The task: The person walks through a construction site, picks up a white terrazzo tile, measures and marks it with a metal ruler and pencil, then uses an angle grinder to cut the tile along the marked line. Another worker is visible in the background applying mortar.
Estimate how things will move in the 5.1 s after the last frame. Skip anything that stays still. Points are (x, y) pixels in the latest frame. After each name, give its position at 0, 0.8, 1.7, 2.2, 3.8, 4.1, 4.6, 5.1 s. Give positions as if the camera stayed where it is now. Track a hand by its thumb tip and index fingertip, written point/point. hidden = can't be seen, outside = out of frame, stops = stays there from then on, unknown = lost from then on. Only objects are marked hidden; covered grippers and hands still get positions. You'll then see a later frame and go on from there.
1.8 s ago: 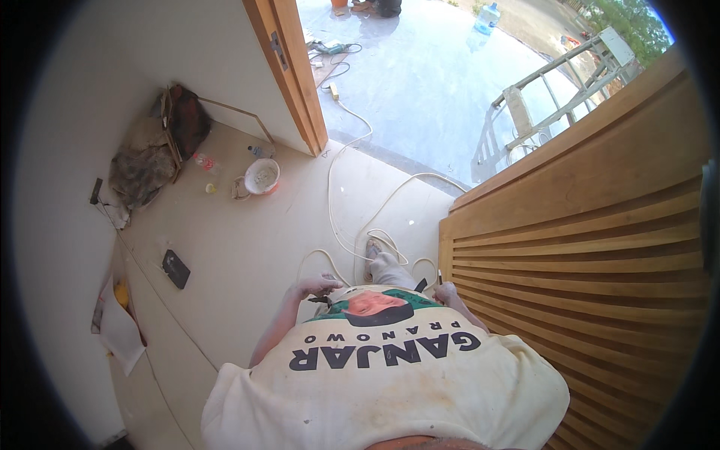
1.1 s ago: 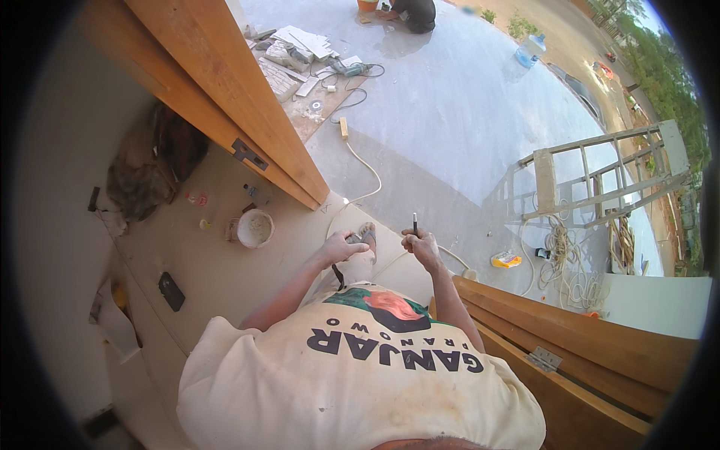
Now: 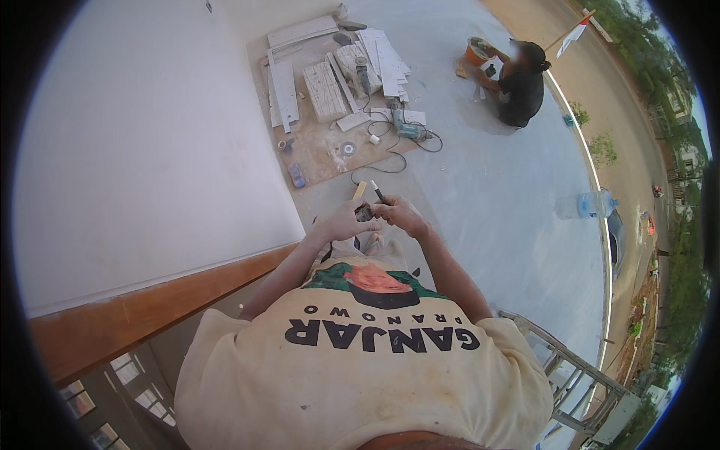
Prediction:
red and black tape measure: (363, 213) (308, 66) (321, 28) (318, 27) (302, 62) stops
black marker with white end: (379, 193) (350, 72) (340, 43) (340, 41) (328, 65) stops
left hand: (379, 229)/(369, 213) (327, 88)/(322, 93) (335, 42)/(333, 47) (331, 36)/(327, 45) (308, 71)/(301, 67) (288, 48)/(277, 47) (273, 53)/(264, 54) (290, 50)/(279, 51)
right hand: (373, 207)/(375, 213) (346, 76)/(346, 80) (335, 45)/(333, 49) (336, 43)/(337, 49) (326, 65)/(329, 68) stops

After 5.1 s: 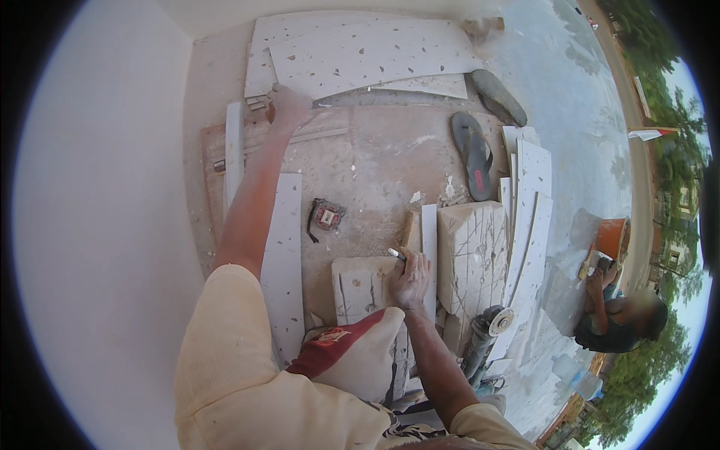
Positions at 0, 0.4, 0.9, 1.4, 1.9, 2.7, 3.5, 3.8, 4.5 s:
black marker with white end: (399, 255) (392, 254) (419, 235) (433, 185) (457, 228) (493, 305) (456, 347) (439, 346) (436, 341)
large white terrazzo tile: (371, 56) (366, 54) (406, 101) (445, 161) (441, 181) (475, 389) (420, 372) (409, 351) (403, 297)
left hand: (304, 98)/(273, 90) (306, 86)/(279, 91) (366, 96)/(365, 102) (402, 161)/(396, 156) (338, 139)/(355, 143) (382, 319)/(371, 307) (374, 370)/(364, 363) (367, 371)/(356, 361) (325, 209)/(307, 179)
right hand: (400, 259)/(402, 249) (399, 260)/(401, 249) (417, 241)/(419, 227) (445, 148)/(433, 149) (454, 179)/(445, 174) (479, 312)/(469, 305) (441, 354)/(437, 346) (431, 353)/(431, 340) (428, 346)/(435, 332)

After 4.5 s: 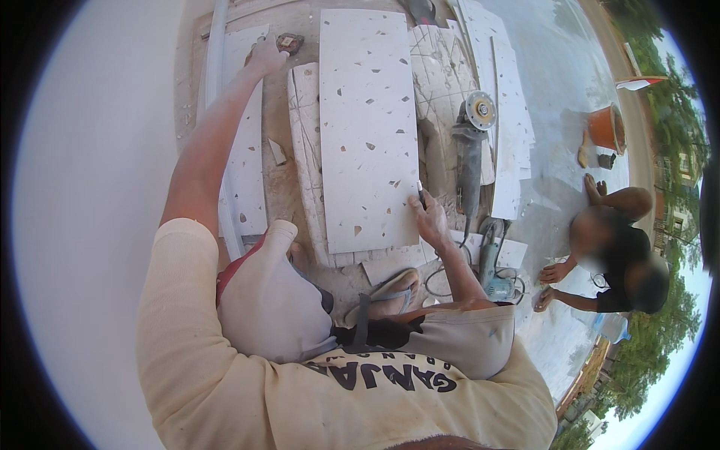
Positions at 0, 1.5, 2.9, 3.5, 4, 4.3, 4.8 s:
red and black tape measure: (289, 44) (295, 39) (353, 85) (416, 34) (411, 28) stops
black marker with white end: (422, 196) (417, 204) (372, 85) hidden hidden hidden hidden
large white terrazzo tile: (368, 126) (350, 133) (340, 148) stops
left hand: (286, 54)/(272, 34) (305, 20)/(303, 31) (351, 80)/(353, 77) (259, 43)/(259, 53) (271, 47)/(272, 55) (278, 41)/(267, 38) (331, 30)/(330, 30)
right hand: (411, 197)/(419, 190) (408, 204)/(413, 204) (340, 107)/(358, 93) (414, 52)/(423, 25) (416, 43)/(420, 19) (411, 43)/(416, 18) (403, 47)/(420, 14)

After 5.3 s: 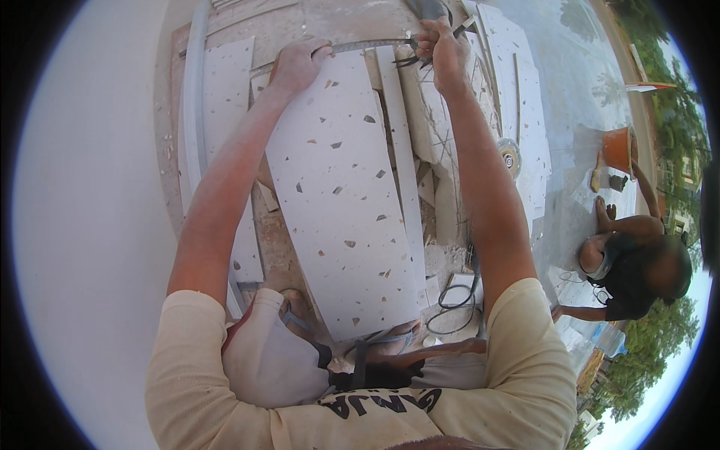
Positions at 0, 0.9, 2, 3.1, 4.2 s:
red and black tape measure: (425, 47) (432, 50) (433, 50) (432, 49) (476, 248)
black marker with white end: (459, 30) (388, 49) (386, 50) (394, 48) (479, 261)
left hand: (329, 48)/(328, 44) (329, 49)/(328, 48) (330, 48)/(329, 48) (330, 48)/(328, 48) (377, 264)/(370, 256)
right hand: (442, 17)/(421, 25) (368, 52)/(369, 46) (369, 53)/(368, 47) (374, 48)/(375, 44) (465, 246)/(473, 231)

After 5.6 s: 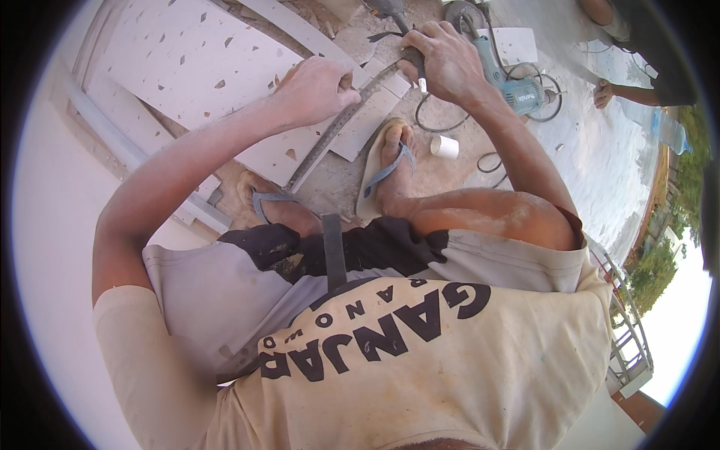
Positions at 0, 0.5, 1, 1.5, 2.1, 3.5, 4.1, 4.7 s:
red and black tape measure: (413, 62) (410, 61) (428, 62) (428, 62) (427, 61) (431, 60) (407, 63) (451, 78)
black marker with white end: (422, 79) (421, 81) (413, 126) (404, 124) (401, 123) (397, 121) (430, 74) (470, 94)
left hand: (353, 101)/(340, 88) (394, 82)/(385, 87) (395, 81)/(385, 88) (395, 81)/(383, 88) (395, 80)/(384, 88) (395, 73)/(387, 84) (388, 69)/(376, 80) (113, 81)/(102, 89)
right hand: (405, 63)/(407, 41) (404, 65)/(407, 39) (394, 121)/(389, 108) (386, 121)/(386, 111) (383, 124)/(382, 112) (379, 121)/(380, 112) (404, 75)/(412, 32) (435, 89)/(459, 56)

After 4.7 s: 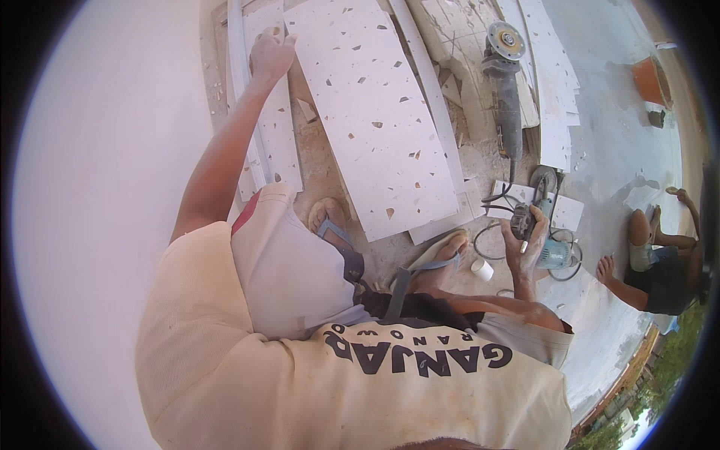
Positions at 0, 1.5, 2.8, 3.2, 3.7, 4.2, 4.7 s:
red and black tape measure: (521, 222) (497, 257) stops
black marker with white end: (525, 238) (462, 232) (461, 250) stops
long metal straightedge: hidden (420, 103) (421, 120) (420, 113) (416, 106) stops
left hand: (293, 36)/(275, 31) (412, 60)/(369, 59) (413, 87)/(384, 78) stops
right hand: (504, 224)/(532, 208) (439, 235)/(463, 208) (442, 251)/(457, 230) stops

